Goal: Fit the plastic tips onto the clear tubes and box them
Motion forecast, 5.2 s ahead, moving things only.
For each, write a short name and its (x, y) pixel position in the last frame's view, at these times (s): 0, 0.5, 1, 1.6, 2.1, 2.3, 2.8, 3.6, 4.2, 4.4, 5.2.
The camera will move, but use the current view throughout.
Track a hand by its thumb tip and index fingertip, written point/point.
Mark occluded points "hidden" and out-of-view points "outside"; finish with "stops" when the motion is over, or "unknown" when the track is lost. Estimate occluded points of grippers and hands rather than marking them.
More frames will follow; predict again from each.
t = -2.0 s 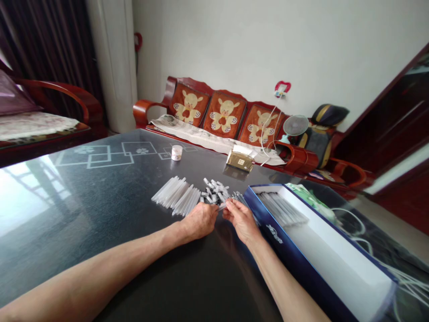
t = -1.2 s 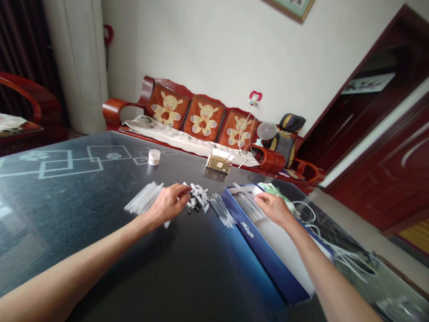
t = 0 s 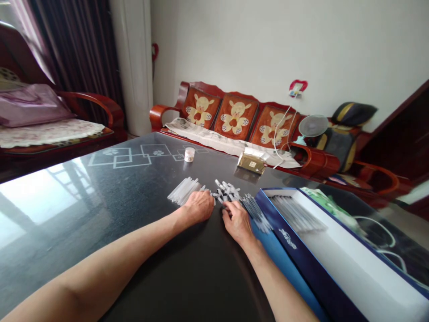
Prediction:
clear pen tube: (203, 191) (210, 217) (230, 210) (228, 203) (224, 194) (225, 196) (225, 196) (222, 193) (224, 198) (224, 200) (225, 203)
thin pen refill: hidden hidden (247, 203) (247, 199) (246, 195) (244, 196) (232, 197) hidden hidden hidden hidden
left hand: (212, 205)/(209, 206) (206, 211)/(213, 216) (228, 210)/(229, 210) (227, 205)/(230, 199) (225, 200)/(223, 199) (225, 200)/(223, 199) (224, 198)/(221, 205) (220, 195)/(225, 189) (222, 201)/(225, 202) (223, 202)/(225, 204) (223, 206)/(221, 208)
right hand: (226, 210)/(221, 204) (235, 208)/(228, 202) (247, 208)/(248, 212) (250, 202)/(247, 198) (250, 192)/(247, 193) (247, 194)/(243, 195) (238, 195)/(236, 193) (224, 209)/(221, 206) (231, 200)/(232, 198) (229, 202)/(230, 199) (227, 203)/(227, 202)

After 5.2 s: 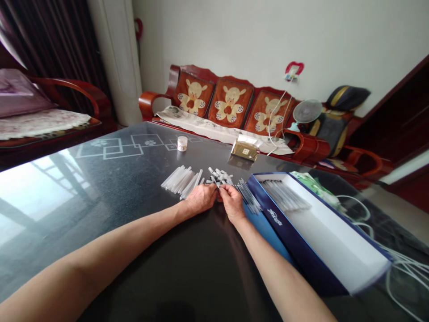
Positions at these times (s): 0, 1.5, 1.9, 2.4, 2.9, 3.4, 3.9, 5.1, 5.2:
clear pen tube: (218, 188) hidden hidden hidden hidden hidden hidden (205, 171) (209, 174)
left hand: (215, 191)/(214, 193) (219, 191)/(221, 188) (220, 192)/(221, 192) (220, 192)/(222, 190) (220, 192)/(221, 191) (220, 192)/(221, 191) (220, 192)/(221, 191) (211, 176)/(211, 172) (211, 178)/(214, 174)
right hand: (219, 187)/(219, 187) (224, 188)/(222, 190) (225, 184)/(222, 196) (225, 184)/(223, 196) (226, 185)/(222, 195) (226, 185)/(222, 195) (225, 185)/(221, 194) (236, 183)/(225, 189) (242, 184)/(234, 185)

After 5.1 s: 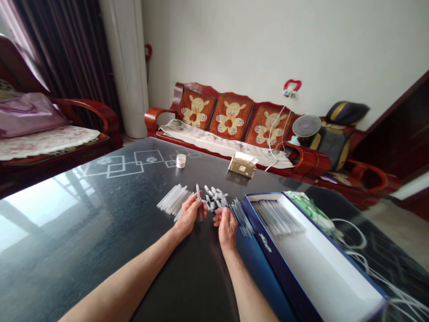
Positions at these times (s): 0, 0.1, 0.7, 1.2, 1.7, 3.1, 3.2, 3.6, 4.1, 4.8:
clear pen tube: (198, 194) (202, 197) (214, 209) (216, 211) (218, 213) (215, 216) (214, 216) (215, 216) (219, 212) (234, 214)
left hand: (203, 200)/(205, 194) (203, 201)/(207, 197) (212, 213)/(215, 207) (213, 216)/(216, 210) (213, 217)/(218, 211) (213, 219)/(211, 222) (213, 219)/(211, 222) (212, 219)/(211, 222) (213, 217)/(216, 206) (217, 220)/(220, 203)
right hand: (226, 208)/(218, 212) (233, 208)/(227, 208) (223, 213)/(226, 210) (229, 219)/(227, 211) (231, 210)/(233, 206) (223, 213)/(223, 211) (222, 212)/(222, 211) (221, 212)/(222, 212) (217, 213)/(216, 210) (253, 219)/(249, 217)

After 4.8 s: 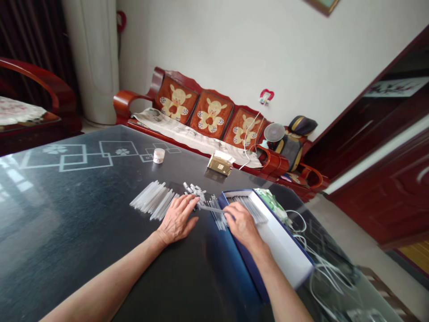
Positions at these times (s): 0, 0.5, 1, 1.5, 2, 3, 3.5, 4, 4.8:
clear pen tube: (212, 209) (247, 213) hidden hidden hidden hidden hidden hidden hidden
clear pen tube: hidden hidden (176, 197) (179, 197) (196, 220) (195, 212) (195, 209) (195, 211) (196, 214)
thin pen refill: hidden hidden hidden hidden hidden (212, 205) (212, 208) (212, 210) (199, 213)
left hand: (196, 216)/(199, 199) (190, 214)/(194, 211) (176, 206)/(176, 208) (178, 205)/(181, 205) (195, 220)/(195, 217) (193, 216)/(198, 208) (195, 216)/(197, 209) (194, 215)/(194, 211) (194, 216)/(190, 218)
right hand: (229, 213)/(225, 212) (248, 211)/(249, 211) (202, 221)/(198, 218) (200, 223)/(196, 221) (201, 222)/(197, 221) (210, 208)/(212, 209) (212, 207)/(213, 204) (212, 207)/(209, 208) (205, 209)/(203, 206)

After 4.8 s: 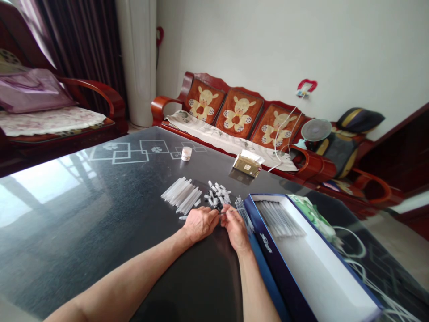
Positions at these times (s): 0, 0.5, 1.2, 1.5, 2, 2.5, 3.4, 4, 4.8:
clear pen tube: (221, 214) (220, 209) (215, 207) (218, 208) (220, 211) stops
left hand: (218, 216)/(214, 218) (212, 213)/(218, 202) (211, 211)/(216, 204) (215, 212)/(217, 207) (217, 217)/(222, 209) (217, 214)/(219, 212) (216, 214)/(217, 216) stops
right hand: (230, 211)/(228, 207) (229, 209)/(227, 206) (219, 217)/(216, 212) (223, 212)/(225, 210) (221, 211)/(223, 208) (224, 212)/(223, 207) (222, 213)/(219, 208) (221, 212)/(218, 208) (224, 209)/(220, 212)

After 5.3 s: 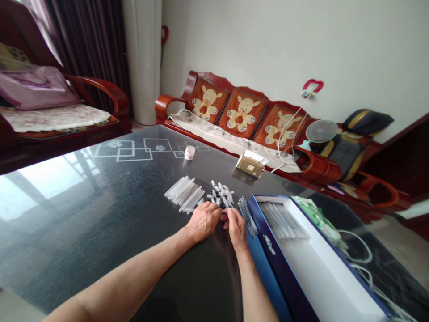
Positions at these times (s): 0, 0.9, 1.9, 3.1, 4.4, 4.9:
clear pen tube: (223, 211) (223, 212) (214, 206) (198, 196) (215, 213) (214, 215)
translucent pen cap: hidden hidden hidden (206, 200) (220, 211) (218, 214)
left hand: (220, 214)/(219, 218) (220, 215)/(218, 218) (213, 196)/(215, 200) (198, 199)/(199, 207) (215, 215)/(211, 220) (214, 217)/(210, 222)
right hand: (229, 209)/(223, 213) (229, 208)/(221, 213) (228, 210)/(222, 212) (210, 202)/(205, 200) (225, 210)/(222, 206) (223, 211)/(222, 209)

